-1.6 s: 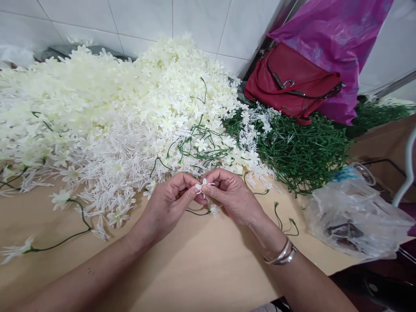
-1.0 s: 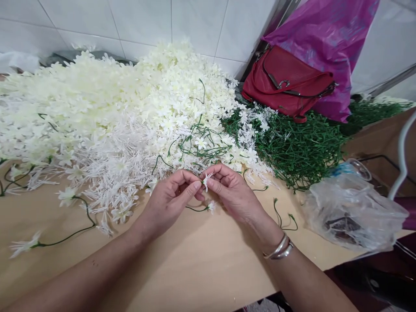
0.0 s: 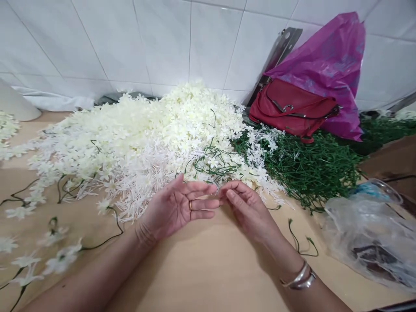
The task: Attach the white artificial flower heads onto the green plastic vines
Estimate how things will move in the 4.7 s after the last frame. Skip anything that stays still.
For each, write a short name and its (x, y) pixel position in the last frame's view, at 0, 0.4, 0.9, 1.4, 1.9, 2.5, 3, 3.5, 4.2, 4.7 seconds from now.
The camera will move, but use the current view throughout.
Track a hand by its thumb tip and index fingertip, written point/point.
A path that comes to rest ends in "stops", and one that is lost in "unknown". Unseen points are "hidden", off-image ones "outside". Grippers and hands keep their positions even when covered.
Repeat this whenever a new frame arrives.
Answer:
green plastic vine: hidden hidden hidden (203, 196) (195, 199) (192, 214) (194, 214) (200, 225) (200, 222) (199, 225)
white artificial flower head: hidden hidden (209, 192) (196, 210) (196, 210) (212, 194) (213, 196) (219, 200) stops
left hand: (184, 171)/(203, 185) (204, 193)/(206, 188) (211, 202)/(215, 181) (200, 183)/(196, 166) (200, 204)/(201, 201) (210, 192)/(203, 199) (217, 196)/(203, 205) (214, 202)/(214, 201) stops
right hand: (225, 189)/(222, 190) (215, 205)/(213, 206) (229, 196)/(228, 199) (217, 203)/(220, 199) (225, 201)/(223, 205) (230, 194)/(235, 196) (220, 202)/(219, 209) (225, 197)/(220, 199) (222, 198)/(224, 201) (221, 200)/(225, 204)

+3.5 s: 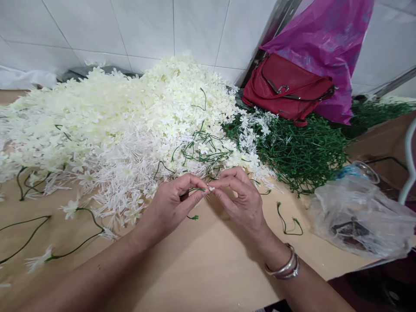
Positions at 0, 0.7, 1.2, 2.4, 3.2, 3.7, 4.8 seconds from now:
green plastic vine: (190, 215) (189, 211) (189, 215) (186, 221) (189, 220) (185, 196) (179, 189)
left hand: (204, 191)/(204, 190) (202, 189)/(205, 189) (204, 190)/(206, 192) (204, 194)/(204, 198) (203, 191)/(202, 198) (187, 172)/(177, 152) (193, 180)/(201, 174)
right hand: (216, 185)/(210, 188) (212, 187)/(215, 189) (211, 189)/(215, 192) (207, 193)/(214, 195) (205, 191)/(209, 191) (210, 189)/(208, 187) (215, 177)/(211, 173)

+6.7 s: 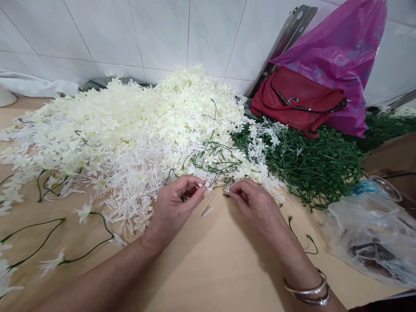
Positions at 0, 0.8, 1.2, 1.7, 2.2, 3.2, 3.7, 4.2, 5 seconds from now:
green plastic vine: (187, 196) (197, 201) (200, 203) (193, 203) (205, 202) (224, 208) (196, 214) (202, 222) (205, 226)
white artificial flower head: hidden hidden hidden hidden hidden hidden (201, 239) (219, 246) (232, 247)
white artificial flower head: (204, 187) (207, 185) (209, 187) (214, 190) (226, 187) (238, 206) (231, 193) (224, 197) (222, 197)
left hand: (204, 188)/(203, 186) (204, 185)/(203, 185) (206, 187)/(206, 186) (209, 196)/(215, 193) (204, 189)/(213, 177) (220, 214)/(240, 193) (210, 193)/(211, 191) (213, 196)/(211, 197) (217, 200)/(214, 202)
right hand: (234, 192)/(233, 197) (221, 194)/(219, 196) (220, 198)/(220, 205) (218, 194)/(218, 201) (226, 186)/(230, 190) (237, 204)/(243, 206) (230, 192)/(233, 193) (223, 196)/(224, 197) (222, 194)/(223, 196)

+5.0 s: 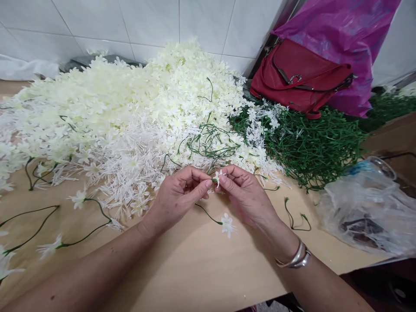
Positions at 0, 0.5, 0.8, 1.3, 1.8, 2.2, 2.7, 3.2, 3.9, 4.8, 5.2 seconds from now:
green plastic vine: (202, 207) (200, 206) (197, 206) (200, 209) (201, 213) (203, 209) (199, 214) (201, 208) (95, 197) stops
white artificial flower head: (228, 225) (229, 217) (217, 222) (233, 213) (217, 228) (226, 217) (210, 230) (216, 232) hidden hidden hidden
left hand: (213, 183)/(210, 185) (211, 181)/(208, 184) (209, 181)/(207, 186) (212, 183)/(210, 186) (211, 183)/(210, 188) (212, 184)/(213, 181) (212, 187)/(212, 191) (211, 182)/(211, 186) (192, 171)/(211, 187) (197, 173)/(204, 167) (206, 181)/(214, 174)
right hand: (218, 176)/(219, 178) (215, 176)/(216, 179) (211, 179)/(214, 182) (214, 180)/(218, 181) (212, 182)/(214, 184) (215, 179)/(218, 182) (215, 185)/(218, 187) (221, 182)/(219, 181) (208, 195)/(207, 194) (230, 167)/(232, 162) (236, 166)/(233, 164)

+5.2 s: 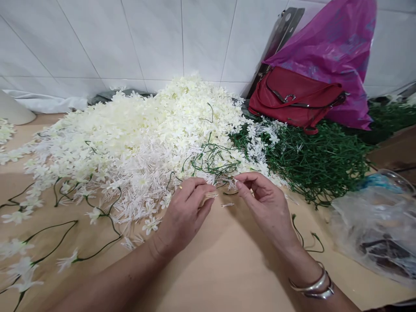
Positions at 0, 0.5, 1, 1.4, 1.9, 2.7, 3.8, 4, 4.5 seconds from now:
white artificial flower head: (151, 225) (151, 225) (167, 215) (180, 206) (198, 195) (207, 203) (205, 205) (207, 203) (204, 202)
white plastic stamen: (232, 184) (233, 183) (217, 197) (216, 198) (216, 196) (219, 196) (205, 213) (208, 216) (219, 209)
left hand: (209, 198)/(216, 192) (212, 204)/(212, 191) (164, 207)/(163, 209) (152, 221)/(153, 227) (199, 192)/(195, 188) (198, 205)/(202, 201) (209, 201)/(206, 203) (209, 201)/(207, 202) (203, 197)/(199, 194)
right hand: (237, 183)/(234, 181) (237, 182)/(235, 179) (224, 194)/(222, 194) (223, 194)/(220, 195) (222, 195)/(219, 196) (223, 195)/(219, 194) (209, 212)/(204, 206) (211, 214)/(206, 214) (214, 207)/(215, 207)

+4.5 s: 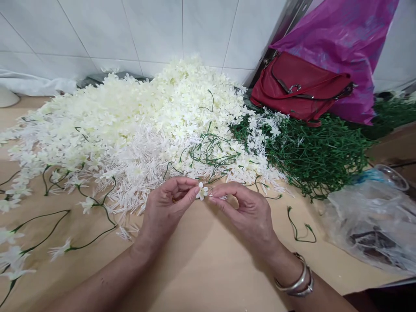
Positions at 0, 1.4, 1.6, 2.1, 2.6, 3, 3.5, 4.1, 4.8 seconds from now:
white artificial flower head: (202, 192) (210, 189) (212, 191) (211, 191) (214, 189) (227, 181) (226, 183) (220, 185) (236, 178)
white plastic stamen: (217, 198) (210, 193) (214, 193) (212, 193) hidden hidden hidden hidden hidden
green plastic vine: hidden hidden hidden hidden hidden hidden hidden (199, 154) (195, 204)
left hand: (201, 187)/(197, 184) (201, 198)/(208, 196) (204, 201)/(211, 203) (206, 200)/(209, 193) (188, 184)/(191, 176) (190, 183)/(195, 175) (185, 179)/(185, 172) (198, 158)/(200, 164) (221, 168)/(217, 170)
right hand: (212, 197)/(213, 197) (214, 195)/(211, 197) (215, 193)/(212, 186) (213, 193)/(214, 198) (223, 188)/(219, 191) (231, 180)/(232, 180) (229, 182)/(230, 186) (224, 183)/(223, 188) (236, 174)/(239, 176)

